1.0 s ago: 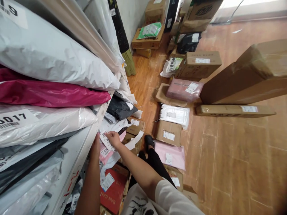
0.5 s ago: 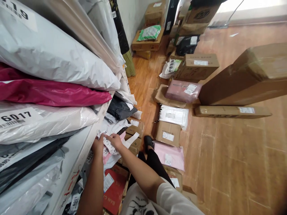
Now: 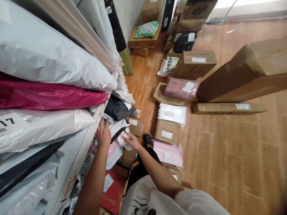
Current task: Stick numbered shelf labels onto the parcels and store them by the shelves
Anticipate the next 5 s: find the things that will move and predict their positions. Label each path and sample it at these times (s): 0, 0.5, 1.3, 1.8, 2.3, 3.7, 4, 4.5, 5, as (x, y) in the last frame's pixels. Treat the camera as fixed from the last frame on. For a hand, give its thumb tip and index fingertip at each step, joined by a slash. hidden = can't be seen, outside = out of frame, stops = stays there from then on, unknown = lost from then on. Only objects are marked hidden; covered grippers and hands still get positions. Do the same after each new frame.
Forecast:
strip of numbered labels: (125, 140) (120, 126) (117, 130) (118, 132) (132, 134) (123, 129) (130, 128) (132, 125) (132, 125)
number sticker 6026: hidden hidden (114, 126) hidden hidden (117, 120) stops
number sticker 6027: hidden hidden hidden hidden hidden (121, 126) (128, 125) (130, 122) (129, 123)
left hand: (106, 129)/(107, 120) (111, 125)/(113, 128) (112, 121)/(111, 122) (109, 124)/(111, 123) (111, 119)/(114, 110) (114, 119)/(114, 119) (117, 121)/(114, 118) (118, 122)/(113, 117) (129, 125)/(127, 122)
right hand: (122, 138)/(123, 141) (118, 127)/(120, 128) (113, 126)/(115, 127) (115, 131)/(119, 132) (132, 131)/(133, 132) (123, 122)/(128, 127) (132, 125)/(132, 128) (134, 123)/(135, 126) (134, 122)/(135, 125)

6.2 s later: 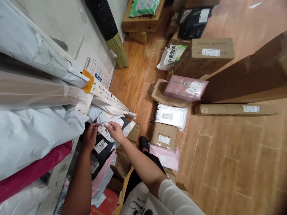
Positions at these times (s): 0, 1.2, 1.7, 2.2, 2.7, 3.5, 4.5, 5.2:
strip of numbered labels: (106, 132) (110, 134) (128, 140) (119, 124) (118, 125) (122, 130) (130, 133) (139, 139)
number sticker 6028: hidden hidden (127, 136) (115, 119) (114, 119) (114, 121) (116, 119) (116, 117)
number sticker 6022: hidden hidden hidden hidden hidden (119, 127) (128, 129) (138, 134)
number sticker 6023: hidden hidden hidden hidden hidden (124, 132) (131, 134) (140, 140)
left hand: (97, 127)/(99, 125) (101, 123)/(101, 124) (111, 117)/(117, 113) (109, 122)/(111, 125) (114, 117)/(111, 119) (110, 121)/(112, 113) (113, 118)/(112, 115) (117, 120)/(113, 113)
right hand: (105, 125)/(106, 127) (105, 129)/(112, 132) (127, 137)/(126, 136) (117, 119)/(115, 121) (116, 119)/(119, 125) (124, 121)/(127, 130) (133, 128)/(137, 135) (143, 136)/(145, 144)

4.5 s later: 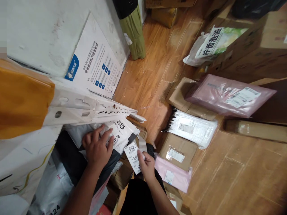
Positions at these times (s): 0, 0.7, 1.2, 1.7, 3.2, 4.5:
strip of numbered labels: (134, 158) (146, 173) outside hidden hidden (230, 180)
number sticker 6022: (131, 149) (145, 163) outside hidden hidden (221, 163)
number sticker 6023: (135, 159) (147, 175) outside hidden hidden (223, 172)
left hand: (112, 136)/(111, 130) (116, 144)/(112, 131) outside unknown
right hand: (138, 152)/(143, 163) (153, 171)/(154, 181) outside unknown

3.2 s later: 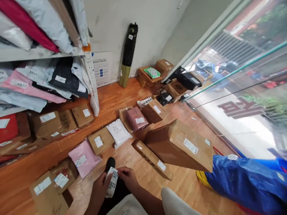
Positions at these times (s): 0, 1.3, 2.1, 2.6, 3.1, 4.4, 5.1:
strip of numbered labels: (111, 183) (115, 159) (117, 161) (116, 162) (113, 165) stops
number sticker 6022: (113, 173) (117, 144) hidden hidden hidden hidden hidden
number sticker 6023: (112, 185) (115, 154) (117, 157) (114, 156) (111, 158) (113, 159) (113, 159)
left hand: (112, 173)/(107, 181) (115, 153)/(115, 154) (116, 156)/(117, 157) (113, 155)/(114, 158) (112, 159)/(112, 158) (115, 160)/(114, 160) (115, 160)/(114, 159)
right hand: (117, 171)/(116, 171) (119, 143)/(119, 142) (124, 142)/(125, 143) (115, 155)/(115, 154) (112, 156)/(112, 156) (114, 159)/(113, 158) (114, 158)/(113, 157)

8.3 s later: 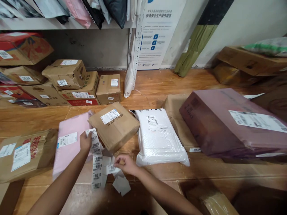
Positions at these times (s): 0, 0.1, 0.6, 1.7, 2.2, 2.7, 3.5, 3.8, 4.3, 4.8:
strip of numbered labels: (97, 158) (101, 164) (104, 164) outside outside outside outside outside stops
number sticker 6023: (112, 168) (121, 155) hidden hidden hidden hidden hidden hidden hidden hidden
number sticker 6024: (92, 132) (95, 140) hidden (54, 198) (60, 190) (74, 167) (78, 167) (79, 166) (80, 166) (84, 171)
number sticker 6025: (94, 139) (96, 147) hidden outside (42, 212) outside outside outside stops
left hand: (92, 134)/(92, 135) (95, 139)/(95, 139) (105, 162)/(106, 163) (32, 211)/(44, 207) (37, 209)/(47, 208) outside outside outside stops
right hand: (114, 163)/(115, 163) (121, 154)/(122, 155) (121, 145)/(123, 146) (41, 199)/(41, 201) (49, 190)/(50, 190) (60, 170)/(65, 168) (66, 169)/(71, 167) (66, 168)/(71, 167) (68, 168)/(72, 166) (74, 171)/(78, 169)

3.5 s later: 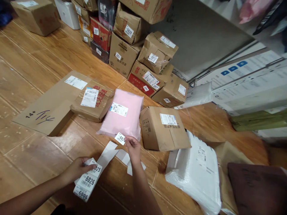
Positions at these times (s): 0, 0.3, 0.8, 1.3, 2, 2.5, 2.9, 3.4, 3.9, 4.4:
strip of numbered labels: (88, 180) (89, 179) (90, 178) (90, 179) (89, 174) (82, 167) (77, 165) (66, 163) (65, 163) (65, 161)
number sticker 6025: (95, 168) (96, 167) (97, 167) (97, 167) (92, 160) (85, 151) (77, 148) (87, 121) (86, 124) (82, 120)
left hand: (98, 165)/(95, 169) (99, 165)/(97, 168) (100, 165)/(97, 168) (99, 165)/(96, 168) (94, 157)/(94, 161) (87, 146)/(87, 151) (82, 146)/(81, 149) (70, 147)/(70, 150) (69, 146)/(70, 149) (69, 144)/(71, 147)
right hand: (125, 138)/(125, 138) (126, 137)/(125, 137) (126, 138)/(126, 137) (122, 140)/(122, 141) (116, 143)/(115, 141) (93, 148)/(95, 147) (86, 144)/(87, 144) (90, 119)/(96, 121) (92, 127)/(94, 128) (89, 119)/(93, 125)

